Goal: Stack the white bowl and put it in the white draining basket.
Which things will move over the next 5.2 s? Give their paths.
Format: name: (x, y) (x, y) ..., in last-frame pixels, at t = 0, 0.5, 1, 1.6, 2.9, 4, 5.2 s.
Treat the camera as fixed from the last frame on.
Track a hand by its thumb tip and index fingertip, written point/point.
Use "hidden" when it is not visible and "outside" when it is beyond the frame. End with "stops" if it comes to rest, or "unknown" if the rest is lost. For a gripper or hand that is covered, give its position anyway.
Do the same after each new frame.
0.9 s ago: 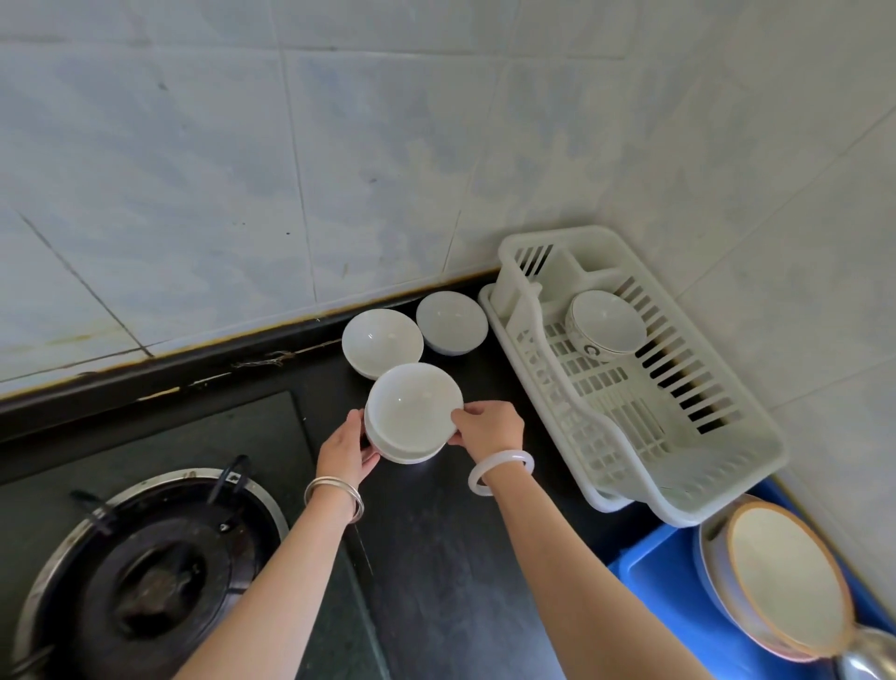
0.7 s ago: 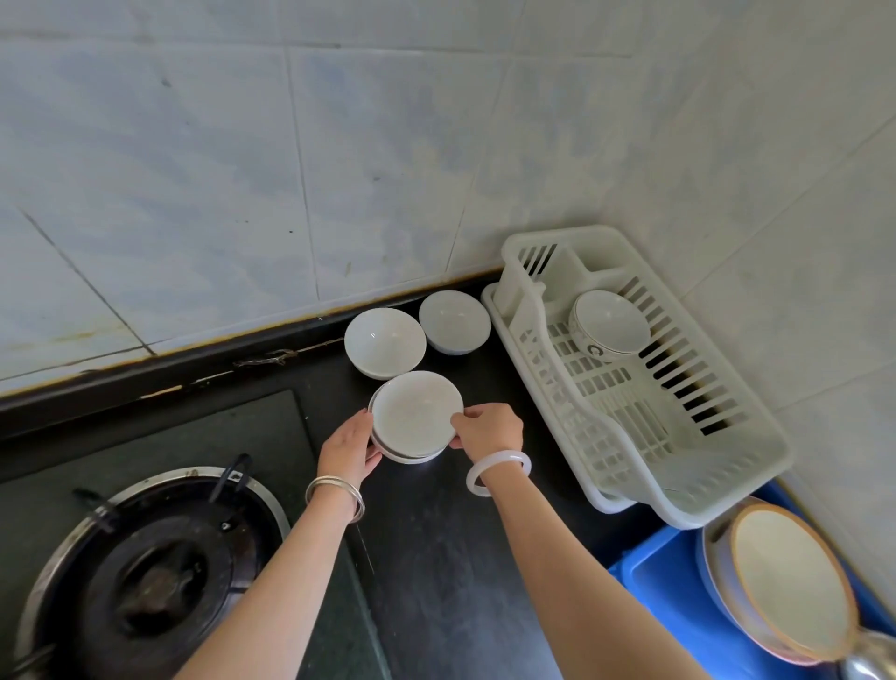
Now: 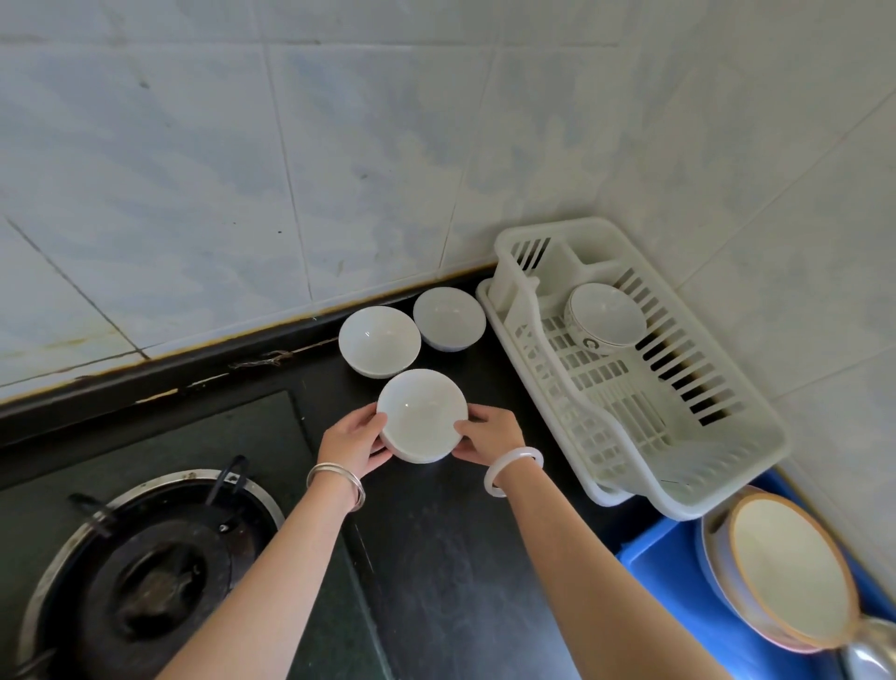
white bowl: (421, 412) (616, 344) (675, 394) (671, 403) (679, 401) stops
white bowl: (420, 425) (609, 359) (672, 406) (669, 415) (662, 408) stops
shallow white bowl: (379, 341) (379, 341) (379, 341) (379, 341) (379, 341) (375, 354) (414, 341)
greyish white bowl: (449, 318) (449, 318) (449, 318) (449, 318) (449, 318) (395, 316) (415, 330)
left hand: (385, 415)/(383, 400) (576, 334)/(569, 319) (640, 393)/(634, 387) (634, 399)/(634, 391) (372, 367)/(349, 347) (340, 345)/(344, 343) (379, 341)/(374, 325)
right hand: (454, 426)/(452, 406) (666, 338)/(646, 357) (722, 370)/(703, 390) (708, 373)/(696, 395) (479, 346)/(472, 363) (433, 325)/(426, 330) (449, 321)/(451, 320)

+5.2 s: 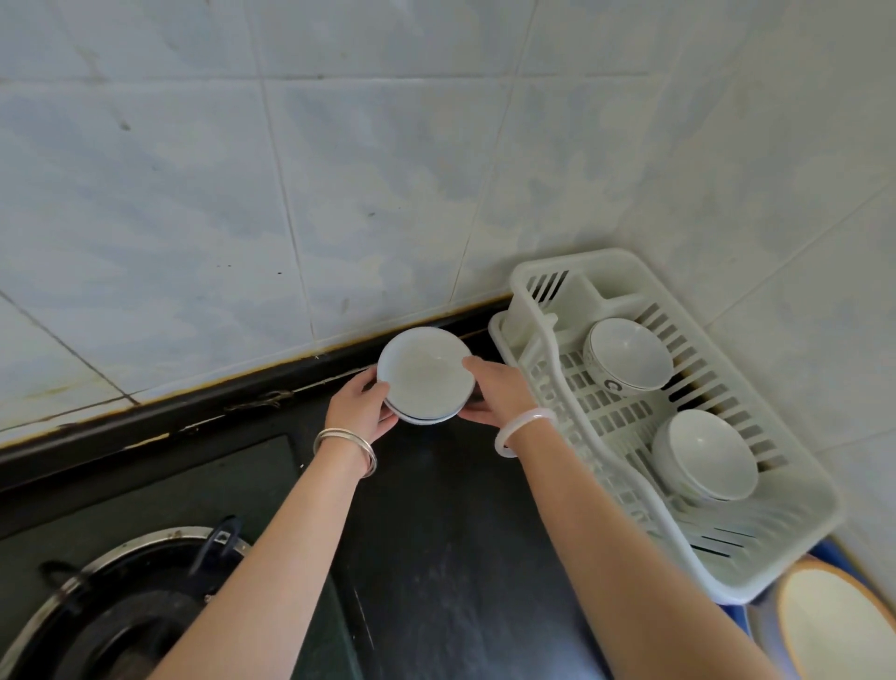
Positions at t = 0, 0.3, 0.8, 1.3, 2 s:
shallow white bowl: (424, 384) (545, 361) (646, 402) (627, 428) (616, 427)
greyish white bowl: (426, 373) (550, 349) (658, 393) (637, 419) (626, 419)
left hand: (386, 385)/(382, 365) (501, 351)/(504, 326) (615, 377)/(624, 364) (604, 396)/(614, 392) (611, 379)/(616, 390)
right hand: (463, 363)/(464, 361) (597, 344)/(586, 354) (702, 403)/(687, 412) (668, 439)/(656, 453) (664, 446)/(655, 455)

